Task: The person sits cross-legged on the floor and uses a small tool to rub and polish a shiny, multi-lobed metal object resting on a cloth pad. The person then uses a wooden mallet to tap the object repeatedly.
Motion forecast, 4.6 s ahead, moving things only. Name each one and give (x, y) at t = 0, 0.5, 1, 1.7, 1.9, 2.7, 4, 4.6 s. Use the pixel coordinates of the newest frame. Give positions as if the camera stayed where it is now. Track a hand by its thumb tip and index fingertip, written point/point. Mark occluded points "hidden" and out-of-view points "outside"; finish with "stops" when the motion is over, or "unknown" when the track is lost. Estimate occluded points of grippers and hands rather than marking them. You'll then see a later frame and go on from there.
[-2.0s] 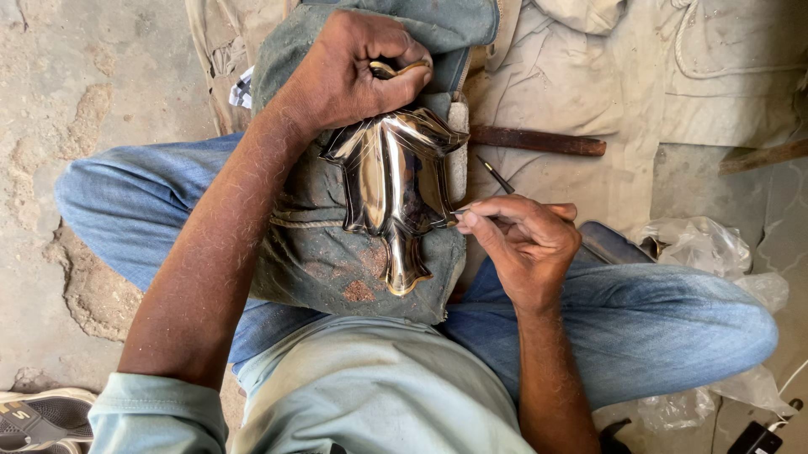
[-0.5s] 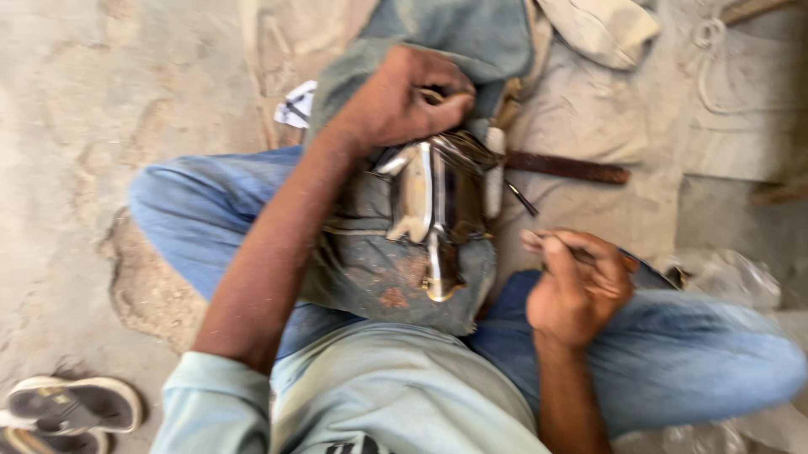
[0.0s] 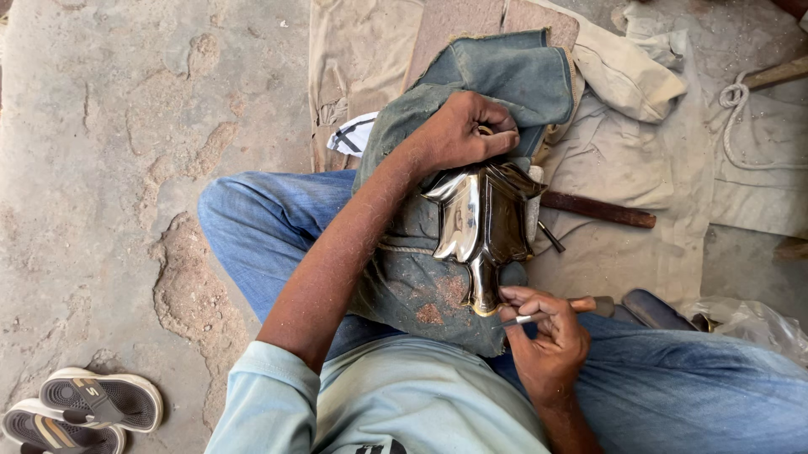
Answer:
shiny multi-lobed metal ornament: (484, 217) (517, 206) (420, 219) (427, 221) (428, 228) (432, 240) (437, 236) (438, 236)
small wooden-handled scraping tool: (545, 313) (583, 332) (435, 361) (533, 373) (560, 267) (539, 223) (510, 175) (506, 179)
left hand: (510, 141)/(506, 142) (524, 124)/(531, 114) (413, 137)/(431, 121) (429, 152)/(428, 139) (448, 146)/(441, 135) (430, 160)/(436, 155) (467, 161)/(472, 154) (467, 160)/(470, 154)
right hand: (502, 308)/(522, 302) (541, 310)/(540, 313) (418, 346)/(430, 338) (495, 364)/(491, 360) (512, 274)/(516, 268) (503, 226)/(510, 213) (476, 191)/(476, 174) (476, 195)/(471, 182)

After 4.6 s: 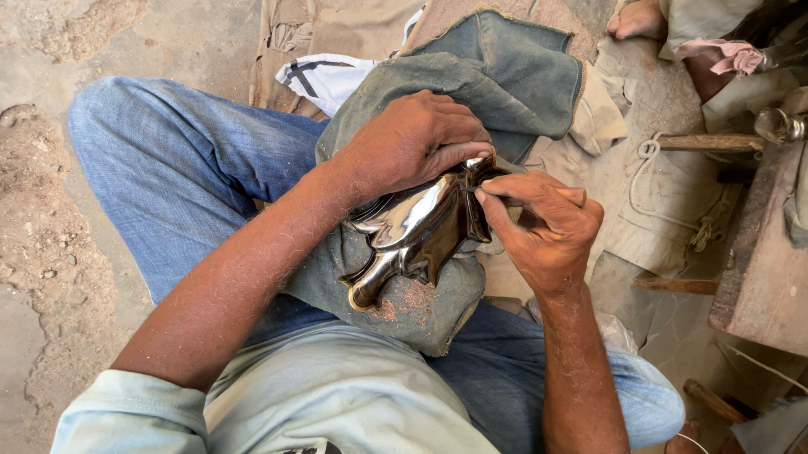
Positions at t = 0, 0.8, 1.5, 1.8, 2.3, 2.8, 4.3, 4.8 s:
small wooden-handled scraping tool: (526, 192) (523, 209) (521, 231) (521, 239) (522, 247) (513, 213) (511, 227) (511, 242)
right hand: (481, 195)/(491, 182) (483, 209)/(491, 200) (481, 229)/(489, 223) (480, 238)/(489, 234) (484, 242)/(492, 243) (471, 212)/(481, 201) (472, 225)/(476, 216) (470, 238)/(477, 235)

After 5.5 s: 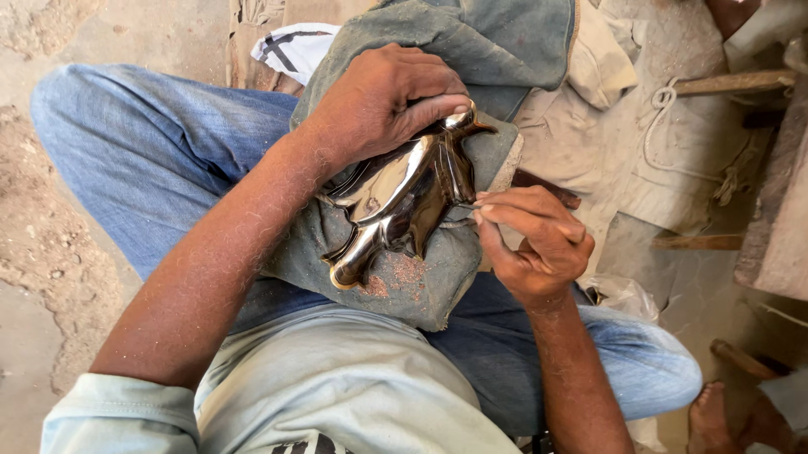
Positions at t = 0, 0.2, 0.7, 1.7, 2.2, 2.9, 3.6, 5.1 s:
small wooden-handled scraping tool: (519, 219) (514, 225) (514, 235) (501, 199) (499, 189) (497, 179) (492, 193) (463, 245)
left hand: (464, 107)/(457, 100) (466, 110)/(457, 101) (477, 132)/(455, 113) (467, 119)/(452, 107) (466, 127)/(453, 110) (465, 123)/(450, 111) (465, 121)/(447, 103) (460, 116)/(441, 100)
right hand: (473, 213)/(484, 209) (471, 216)/(482, 213) (470, 224)/(489, 215) (464, 186)/(482, 175) (464, 175)/(479, 164) (461, 168)/(475, 156) (457, 181)/(471, 172) (434, 232)/(441, 231)

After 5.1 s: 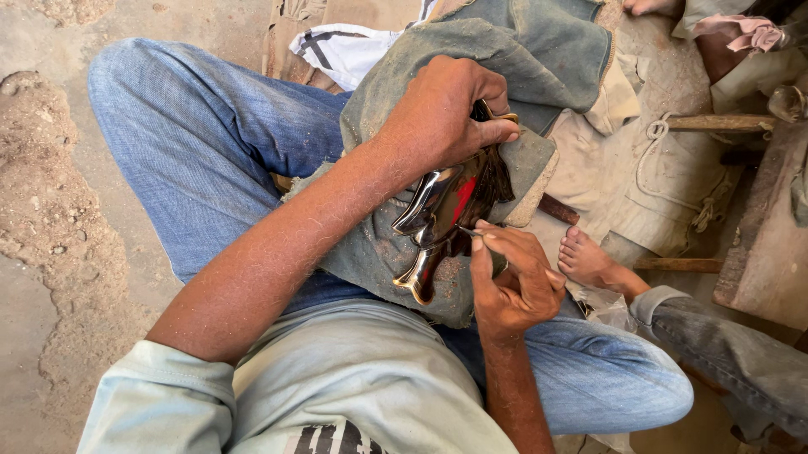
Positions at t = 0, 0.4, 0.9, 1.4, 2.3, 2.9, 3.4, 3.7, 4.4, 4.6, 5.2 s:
shiny multi-lobed metal ornament: (452, 201) (451, 199) (456, 196) (456, 195) (453, 197) (451, 196) (454, 195) (457, 197) (452, 203) (406, 207) (360, 236)
small wooden-handled scraping tool: (506, 252) (504, 259) (532, 231) (542, 210) (534, 215) (523, 232) (517, 250) (515, 257) (534, 275) (552, 263) (470, 240)
left hand: (514, 135)/(498, 118) (513, 138)/(497, 120) (522, 132)/(501, 118) (522, 134)/(505, 118) (517, 134)/(498, 121) (516, 133)/(497, 121) (516, 134)/(498, 121) (517, 137)/(497, 121) (499, 134)/(486, 119) (384, 118)/(363, 129) (300, 180)/(278, 179)
right hand: (478, 237)/(490, 237) (472, 245)/(484, 245) (502, 212)/(517, 209) (509, 190)/(528, 185) (499, 200)/(515, 193) (485, 217)/(504, 212) (481, 232)/(496, 232) (480, 239)/(493, 241) (506, 256)/(520, 256) (524, 252)/(537, 244) (437, 242)/(452, 223)

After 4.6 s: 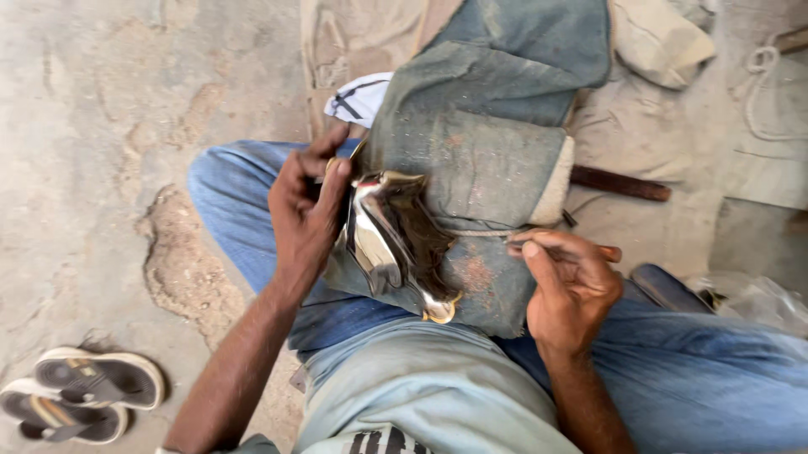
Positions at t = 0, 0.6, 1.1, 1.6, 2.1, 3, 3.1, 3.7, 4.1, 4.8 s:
shiny multi-lobed metal ornament: (394, 233) (373, 267) (378, 279) (378, 277) (377, 277) (381, 277) (381, 277) (381, 276) (383, 282) (382, 285)
small wooden-handled scraping tool: (563, 250) (477, 246) (468, 250) (457, 244) (453, 245) (468, 250) (469, 249) (473, 259) (476, 273) (473, 275)
left hand: (347, 166)/(334, 180) (309, 234)/(293, 238) (368, 288)/(331, 269) (368, 287)/(329, 273) (366, 285)/(329, 272) (367, 283)/(328, 272) (367, 281)/(327, 271) (368, 281)/(328, 271) (372, 287)/(332, 281) (379, 299)/(331, 290)
right hand: (531, 245)/(538, 233) (445, 255)/(454, 233) (441, 255)/(445, 245) (428, 248)/(429, 238) (423, 250)/(423, 239) (439, 258)/(437, 247) (440, 259)/(438, 247) (441, 265)/(444, 253) (436, 268)/(441, 253) (435, 274)/(437, 262)

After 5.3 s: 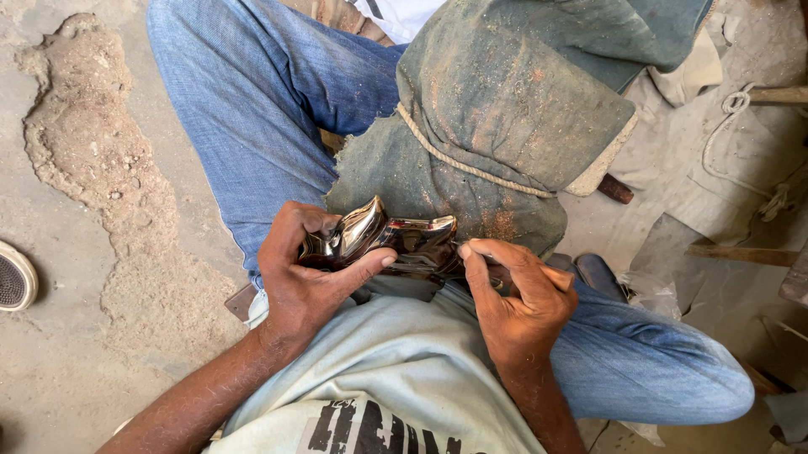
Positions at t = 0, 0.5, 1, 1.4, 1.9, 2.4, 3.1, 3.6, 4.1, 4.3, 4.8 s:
shiny multi-lobed metal ornament: (396, 245) (396, 244) (397, 246) (397, 246) (396, 246) (398, 245) (444, 238) stops
small wooden-handled scraping tool: (513, 264) (514, 266) (513, 248) (509, 246) (508, 245) (507, 253) (604, 180) (554, 258) (545, 252) stops
left hand: (388, 260)/(332, 233) (387, 257)/(328, 232) (387, 258)/(330, 235) (387, 256)/(335, 236) (386, 256)/(334, 235) (387, 254)/(333, 237) (406, 281)/(370, 244) (408, 295)/(376, 254) (410, 296)/(379, 248) stops
right hand: (467, 251)/(477, 241) (465, 258)/(473, 249) (463, 243)/(475, 235) (460, 235)/(472, 227) (462, 239)/(472, 232) (462, 247)/(471, 241) (555, 168)/(573, 158) (505, 235)/(524, 233) (500, 228)/(515, 224) (502, 228)/(517, 220) (501, 232)/(516, 228)

